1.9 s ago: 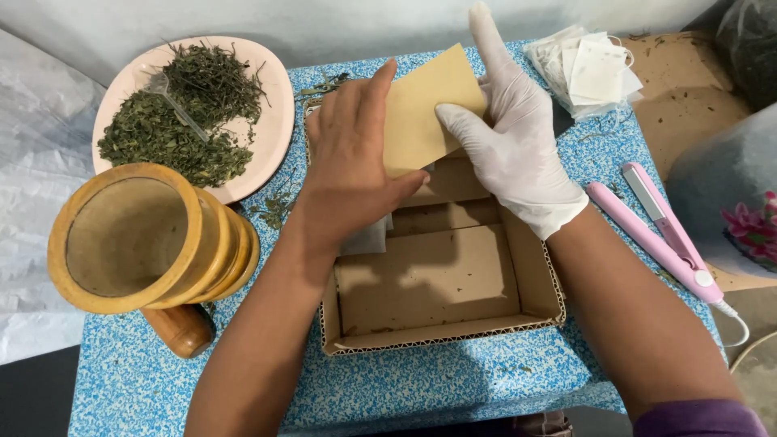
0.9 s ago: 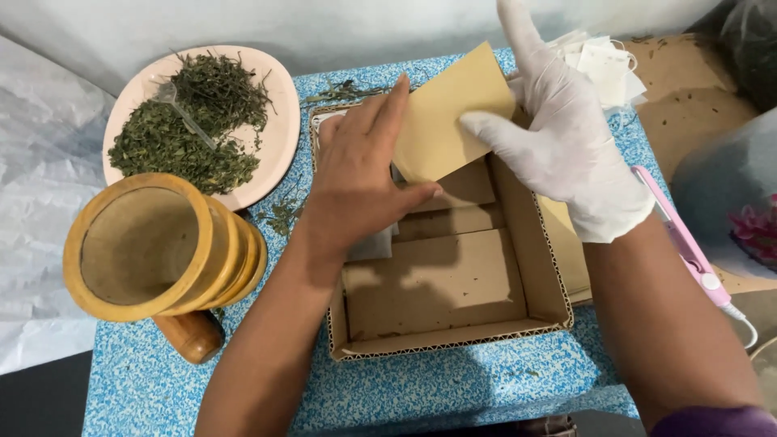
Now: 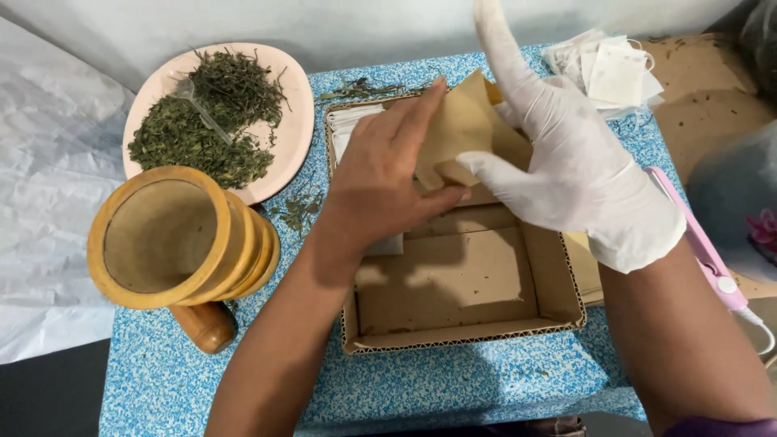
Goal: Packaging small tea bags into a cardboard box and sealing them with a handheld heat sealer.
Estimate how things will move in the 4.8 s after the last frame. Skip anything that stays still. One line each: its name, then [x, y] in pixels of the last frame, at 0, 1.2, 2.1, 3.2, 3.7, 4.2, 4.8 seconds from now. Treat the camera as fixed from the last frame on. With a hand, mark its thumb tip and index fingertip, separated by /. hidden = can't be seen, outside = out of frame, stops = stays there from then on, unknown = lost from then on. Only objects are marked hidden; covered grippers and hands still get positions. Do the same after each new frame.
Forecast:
brown kraft paper pouch: [464, 134] [436, 152] [411, 140] [424, 149] stops
left hand: [470, 194]/[441, 84] [471, 190]/[437, 104] [452, 163]/[416, 116] [455, 184]/[425, 122] [460, 182]/[423, 121] stops
right hand: [464, 160]/outside [472, 134]/[463, 36] [453, 156]/[452, 155] [471, 144]/[457, 144] [471, 146]/[449, 121] [470, 146]/[449, 83] [476, 150]/[456, 66]

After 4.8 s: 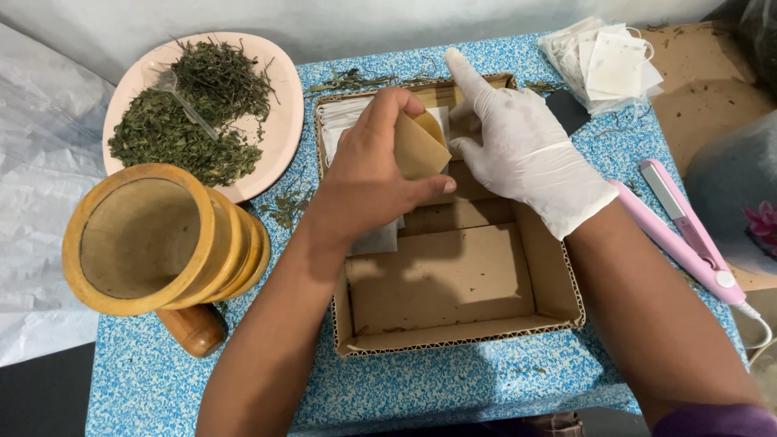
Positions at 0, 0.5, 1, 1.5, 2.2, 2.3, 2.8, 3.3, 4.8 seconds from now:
brown kraft paper pouch: [420, 146] [425, 153] [431, 162] [427, 149] [429, 161] [429, 159] [429, 163] [426, 162] [420, 151]
white tea bag with string: [439, 119] [448, 109] [458, 97] [468, 85] [478, 88] [477, 86] [455, 91] [451, 88] [441, 98]
left hand: [458, 184]/[419, 117] [460, 196]/[427, 122] [464, 204]/[436, 128] [469, 190]/[423, 114] [467, 207]/[417, 91] [470, 204]/[416, 93] [469, 203]/[412, 81] [470, 194]/[423, 111] [444, 183]/[417, 89]
right hand: [472, 144]/[451, 55] [475, 152]/[436, 71] [467, 149]/[462, 150] [502, 93]/[508, 89] [500, 72]/[507, 46] [496, 77]/[504, 18] [473, 102]/[452, 74] [458, 114]/[449, 73] [434, 157]/[409, 103]

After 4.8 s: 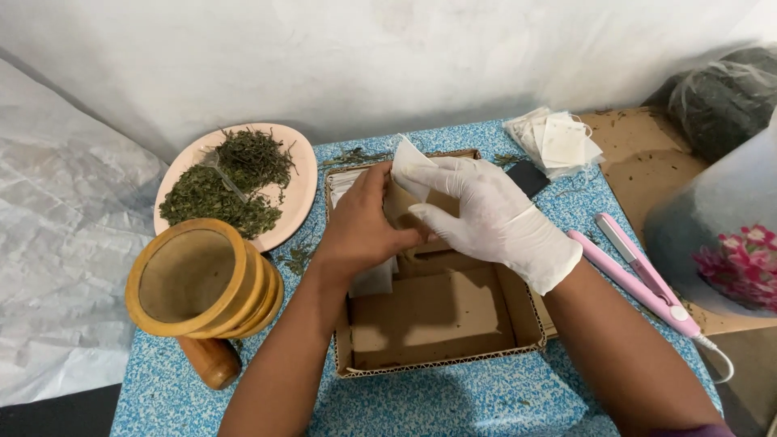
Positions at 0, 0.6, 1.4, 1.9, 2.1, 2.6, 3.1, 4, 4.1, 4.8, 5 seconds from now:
brown kraft paper pouch: [404, 206] [405, 209] [407, 206] [408, 201] [410, 199] [412, 200] [417, 196] [425, 190] stops
white tea bag with string: [412, 168] [411, 170] [410, 183] [410, 183] [411, 186] hidden hidden hidden hidden hidden hidden
left hand: [423, 230]/[401, 162] [427, 240]/[400, 167] [431, 244]/[400, 167] [432, 246]/[403, 170] [432, 245]/[405, 172] [434, 252]/[405, 168] [442, 245]/[413, 169] [429, 248]/[410, 167] [427, 247]/[411, 167] [430, 242]/[413, 178] [436, 239]/[406, 178]
right hand: [412, 209]/[392, 171] [411, 211]/[393, 172] [413, 207]/[393, 156] [418, 214]/[402, 149] [413, 217]/[403, 147] [418, 200]/[409, 140] [422, 205]/[420, 129] [431, 207]/[434, 110] [433, 208]/[423, 115] [434, 214]/[416, 124] [422, 213]/[440, 109]

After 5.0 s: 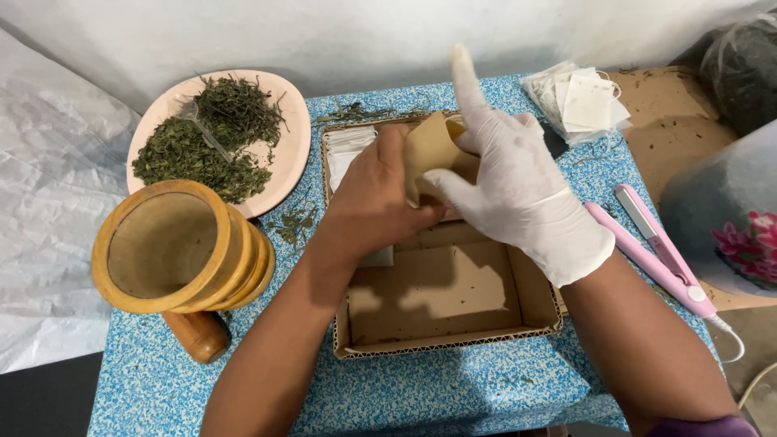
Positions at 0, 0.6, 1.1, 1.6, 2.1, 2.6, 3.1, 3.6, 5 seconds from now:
brown kraft paper pouch: [436, 154] [435, 155] [432, 153] [425, 167] [444, 186] [450, 184] [442, 186] [439, 186] [443, 195]
left hand: [446, 210]/[415, 139] [445, 216]/[412, 143] [446, 213]/[408, 142] [456, 213]/[425, 124] [434, 170]/[433, 162] [432, 179]/[432, 169] [441, 192]/[434, 167] [437, 196]/[420, 166] [437, 191]/[414, 177]
right hand: [433, 180]/[463, 53] [441, 181]/[458, 54] [440, 173]/[466, 50] [458, 175]/[437, 77] [474, 173]/[429, 103] [486, 173]/[461, 95] [467, 158]/[440, 96] [465, 162]/[444, 85] [466, 177]/[433, 101]

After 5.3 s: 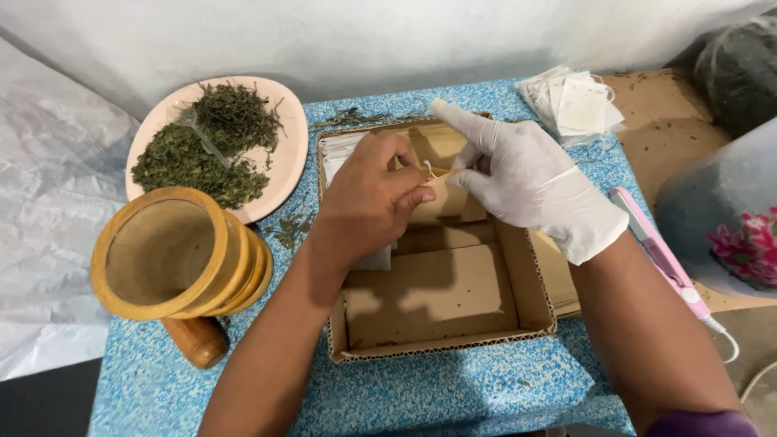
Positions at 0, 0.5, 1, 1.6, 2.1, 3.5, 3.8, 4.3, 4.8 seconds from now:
brown kraft paper pouch: [439, 198] [443, 170] [417, 162] [424, 188] [419, 189] [426, 148] [430, 148] [425, 140] [447, 163]
left hand: [435, 190]/[418, 186] [447, 206]/[412, 124] [446, 213]/[417, 124] [453, 238]/[426, 140] [454, 239]/[423, 139] [429, 195]/[391, 126] [430, 193]/[392, 127] [439, 200]/[382, 125] [441, 195]/[421, 137]
right hand: [460, 176]/[434, 103] [472, 157]/[458, 95] [411, 194]/[412, 115] [439, 168]/[425, 99] [460, 182]/[411, 109] [452, 157]/[512, 31] [443, 160]/[502, 40] [451, 139]/[539, 18] [486, 158]/[480, 61]

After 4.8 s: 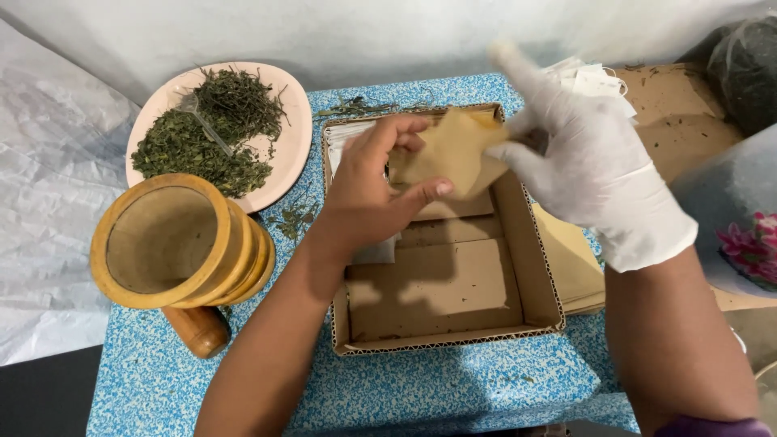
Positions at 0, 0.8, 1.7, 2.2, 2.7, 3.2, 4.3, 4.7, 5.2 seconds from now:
brown kraft paper pouch: [458, 154] [449, 188] [448, 185] [418, 184] [412, 185] [405, 196] [410, 201] [407, 205] [403, 203]
left hand: [452, 186]/[431, 127] [445, 192]/[439, 158] [428, 185]/[420, 141] [398, 176]/[383, 131] [406, 189]/[397, 140] [399, 203]/[397, 171] [386, 189]/[396, 168] [405, 199]/[413, 179] [367, 179]/[383, 154]
right hand: [498, 150]/[496, 47] [483, 173]/[443, 111] [470, 166]/[441, 92] [423, 212]/[406, 128] [425, 220]/[409, 124] [429, 210]/[420, 94] [433, 225]/[413, 109] [422, 227]/[409, 111] [424, 232]/[407, 118]

